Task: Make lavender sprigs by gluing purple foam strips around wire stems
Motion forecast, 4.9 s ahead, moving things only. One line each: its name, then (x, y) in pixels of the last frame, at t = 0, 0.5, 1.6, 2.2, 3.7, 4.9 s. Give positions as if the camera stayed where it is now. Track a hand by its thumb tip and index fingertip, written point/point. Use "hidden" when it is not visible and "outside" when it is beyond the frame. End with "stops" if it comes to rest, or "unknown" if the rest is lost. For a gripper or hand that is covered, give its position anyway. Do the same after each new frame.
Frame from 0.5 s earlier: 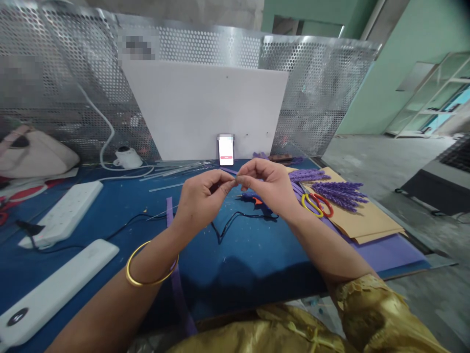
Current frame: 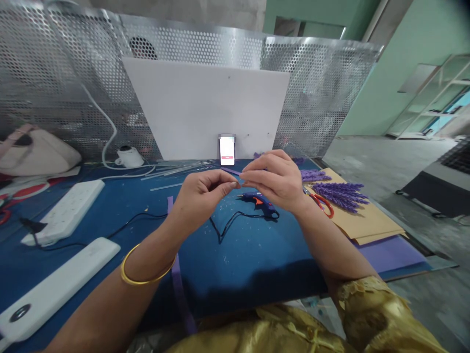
thin wire stem: (239, 182) (243, 187) (240, 186) (244, 191) (238, 190) (241, 187)
right hand: (244, 181)/(239, 182) (243, 185)/(249, 189) (247, 183)/(244, 184) (245, 191)/(249, 193) (235, 187)/(241, 194) (249, 181)/(244, 189)

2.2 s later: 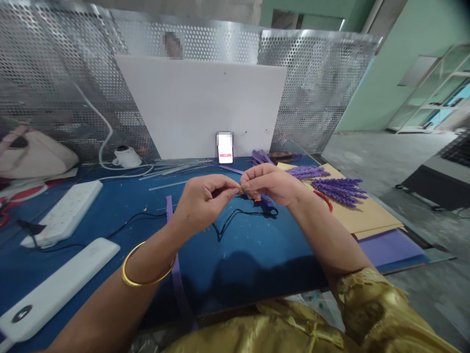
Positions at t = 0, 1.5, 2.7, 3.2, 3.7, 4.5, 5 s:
thin wire stem: (241, 188) (235, 187) (237, 184) (238, 187) (217, 194) (247, 224) (254, 240)
left hand: (239, 189)/(243, 193) (234, 187)/(236, 193) (238, 183)/(236, 194) (239, 182)/(236, 192) (220, 165)/(222, 166) (224, 187)/(217, 188) (234, 208)/(228, 213)
right hand: (242, 188)/(246, 191) (232, 184)/(238, 191) (245, 178)/(241, 187) (241, 183)/(239, 183) (214, 207)/(217, 213) (239, 216)/(234, 224) (232, 222)/(229, 228)

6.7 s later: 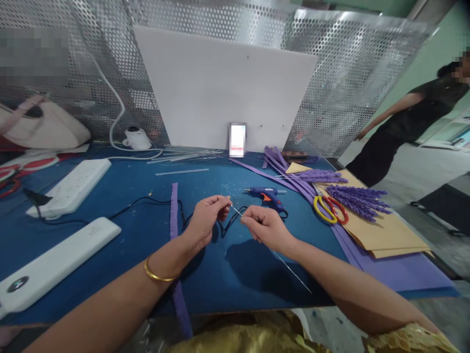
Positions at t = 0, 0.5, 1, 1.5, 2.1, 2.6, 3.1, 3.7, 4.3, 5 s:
thin wire stem: (270, 248) (303, 206) (308, 209) (302, 204) stops
fringed purple foam strip: (175, 250) (175, 250) (176, 261) (172, 262) (164, 264) (170, 261) (203, 257) (211, 261) (225, 269) (208, 252)
blue hot glue gun: (268, 195) (268, 195) (268, 195) (268, 195) (272, 182) (287, 173) (262, 196) (278, 186) (264, 197) (258, 206)
left hand: (234, 198)/(230, 206) (189, 181)/(186, 186) (182, 191)/(174, 196) unknown
right hand: (241, 220)/(247, 229) (292, 177)/(291, 183) (298, 187)/(299, 191) (285, 182)/(293, 193) (270, 194)/(276, 195) (278, 179)/(280, 182) (249, 210)/(255, 209) (264, 196)/(270, 196) (251, 210)/(259, 211) (251, 216)/(257, 216)

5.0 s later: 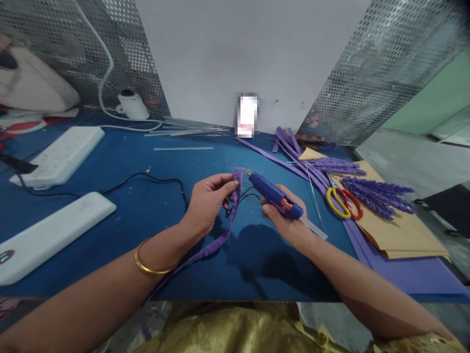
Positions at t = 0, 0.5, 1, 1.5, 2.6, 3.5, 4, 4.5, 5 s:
blue hot glue gun: (275, 196) (277, 196) (277, 196) (275, 196) (272, 198) (269, 201) (268, 202) (281, 181) (281, 177)
left hand: (243, 182)/(240, 181) (242, 183)/(241, 179) (242, 182)/(240, 179) (241, 182)/(240, 178) (238, 178)/(237, 177) (234, 176)/(234, 176) (233, 175)/(233, 174) (235, 176)/(234, 175) (242, 185)/(240, 182)
right hand: (261, 204)/(266, 205) (259, 204)/(270, 208) (258, 204)/(275, 210) (258, 204)/(275, 211) (255, 206)/(274, 213) (255, 210)/(271, 215) (253, 211)/(269, 215) (274, 180)/(269, 193) (278, 174)/(276, 180)

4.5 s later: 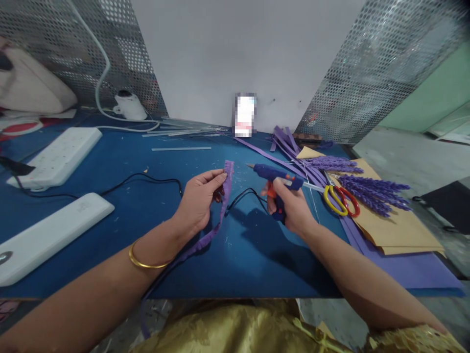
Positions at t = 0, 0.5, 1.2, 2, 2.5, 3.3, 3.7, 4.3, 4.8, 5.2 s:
thin wire stem: (311, 194) (311, 194) (319, 194) (290, 225) (288, 226) (286, 232) (285, 234) (286, 235) (291, 239) (296, 237)
fringed purple foam strip: (206, 240) (209, 247) (212, 249) (217, 250) (217, 250) (218, 252) stops
left hand: (232, 175)/(231, 174) (239, 184)/(237, 181) (244, 188)/(241, 184) (248, 195)/(249, 187) (249, 195)/(251, 188) (246, 191)/(246, 199) (245, 193)/(240, 204) (246, 194)/(243, 202) (245, 195)/(243, 200) (247, 194)/(244, 197)
right hand: (271, 178)/(266, 191) (275, 173)/(274, 179) (314, 170)/(311, 171) (267, 196)/(258, 197) (262, 199)/(255, 200) (261, 204)/(247, 191) (263, 206)/(245, 195) (256, 208)/(246, 196) stops

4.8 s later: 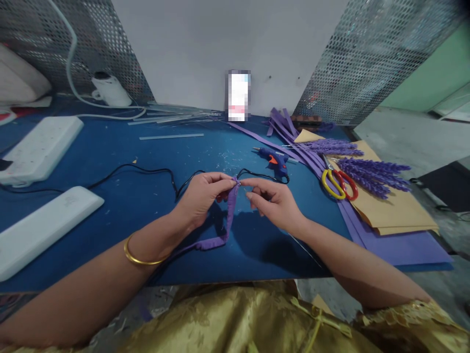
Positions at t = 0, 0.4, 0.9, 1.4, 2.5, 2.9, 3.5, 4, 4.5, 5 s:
thin wire stem: (282, 227) (285, 225) (289, 228) (292, 227) (285, 227) (278, 224) (277, 226) (282, 226) (287, 228) (291, 227)
right hand: (247, 195)/(237, 185) (249, 193)/(240, 184) (247, 195)/(242, 191) (249, 194)/(242, 187) (251, 191)/(244, 182) (252, 194)/(240, 187) (254, 195)/(237, 188) (246, 195)/(242, 186) (247, 195)/(244, 189) (249, 193)/(246, 188)

